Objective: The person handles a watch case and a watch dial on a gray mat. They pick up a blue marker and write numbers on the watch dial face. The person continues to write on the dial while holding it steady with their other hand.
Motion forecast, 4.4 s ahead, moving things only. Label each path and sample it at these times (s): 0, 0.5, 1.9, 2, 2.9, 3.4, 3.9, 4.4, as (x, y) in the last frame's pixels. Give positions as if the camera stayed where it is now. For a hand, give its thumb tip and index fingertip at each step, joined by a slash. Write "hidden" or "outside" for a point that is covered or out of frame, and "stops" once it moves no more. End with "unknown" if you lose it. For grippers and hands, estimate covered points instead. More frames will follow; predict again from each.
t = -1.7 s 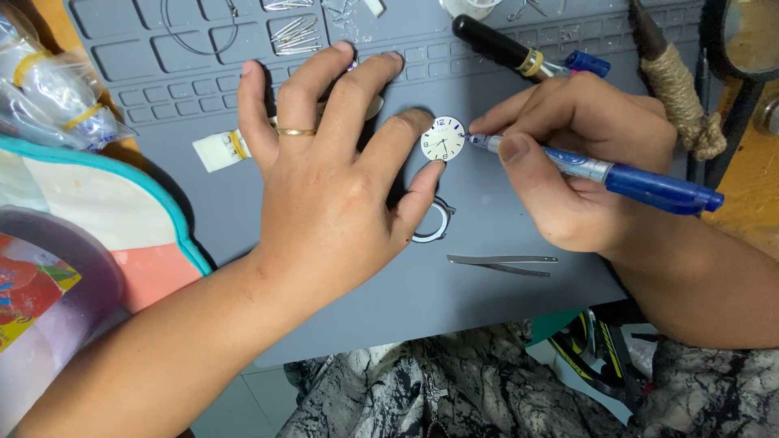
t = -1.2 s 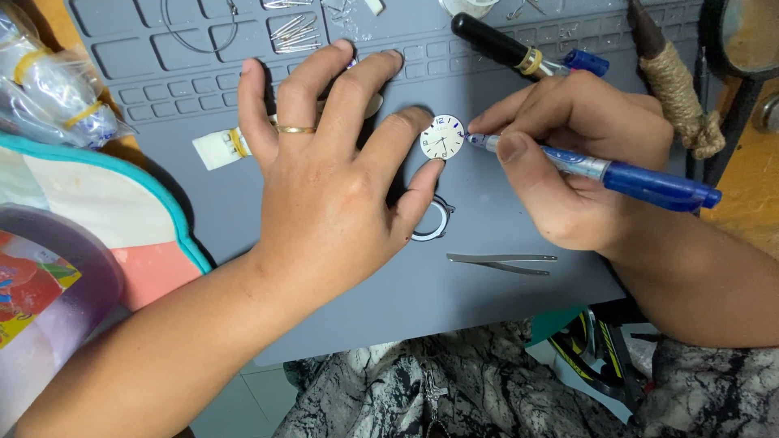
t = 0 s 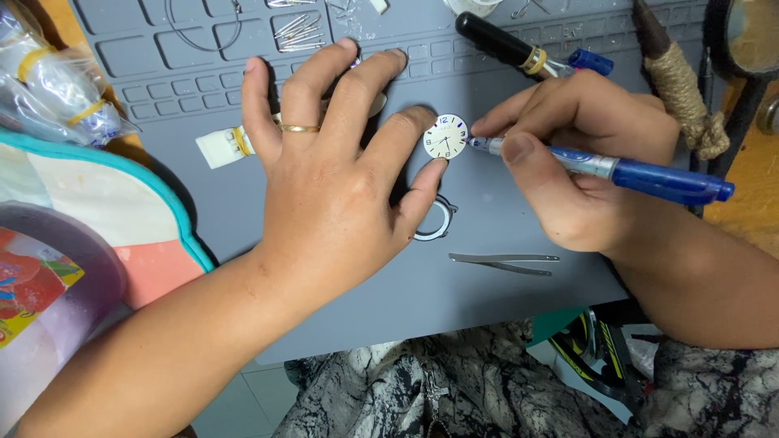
blue marker pen: (599, 165) (597, 172) (596, 171) (596, 172) (595, 172) (591, 177) (584, 178) (585, 180)
right hand: (508, 133)/(515, 142) (502, 140)/(514, 143) (503, 136)/(517, 149) (503, 138)/(515, 148) (499, 137)/(515, 147) (498, 143)/(511, 155) stops

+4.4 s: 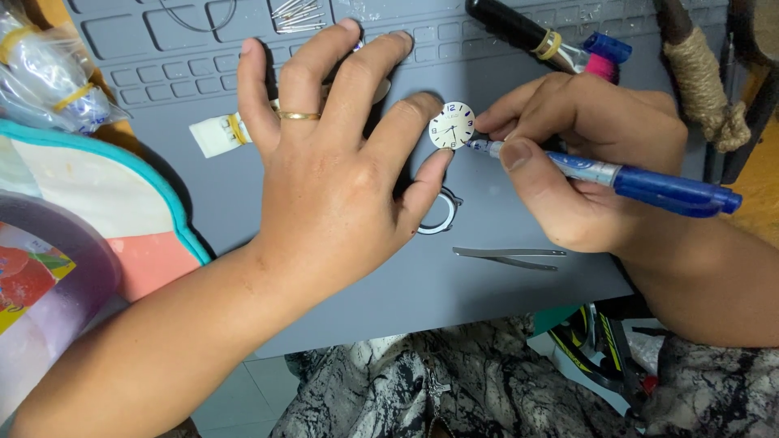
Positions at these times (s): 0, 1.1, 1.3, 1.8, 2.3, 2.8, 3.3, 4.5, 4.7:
blue marker pen: (602, 173) (605, 172) (606, 173) (593, 176) (621, 199) (634, 199) (638, 185) (599, 187) (593, 184)
white round watch dial: (452, 125) (453, 126) (452, 126) (450, 126) (461, 155) (462, 163) (459, 154) (446, 139) (446, 134)
left hand: (445, 146)/(423, 110) (446, 149)/(422, 112) (447, 148)/(423, 110) (446, 145)/(426, 114) (450, 184)/(434, 144) (448, 193)/(433, 148) (441, 182)/(459, 165) (439, 160)/(431, 121) (435, 156)/(429, 116)
right hand: (505, 134)/(519, 149) (503, 133)/(519, 147) (502, 135)/(521, 146) (498, 140)/(516, 150) (527, 178)/(529, 173) (537, 171)/(532, 170) (551, 149)/(540, 153) (501, 158)/(514, 160) (490, 157)/(508, 158)

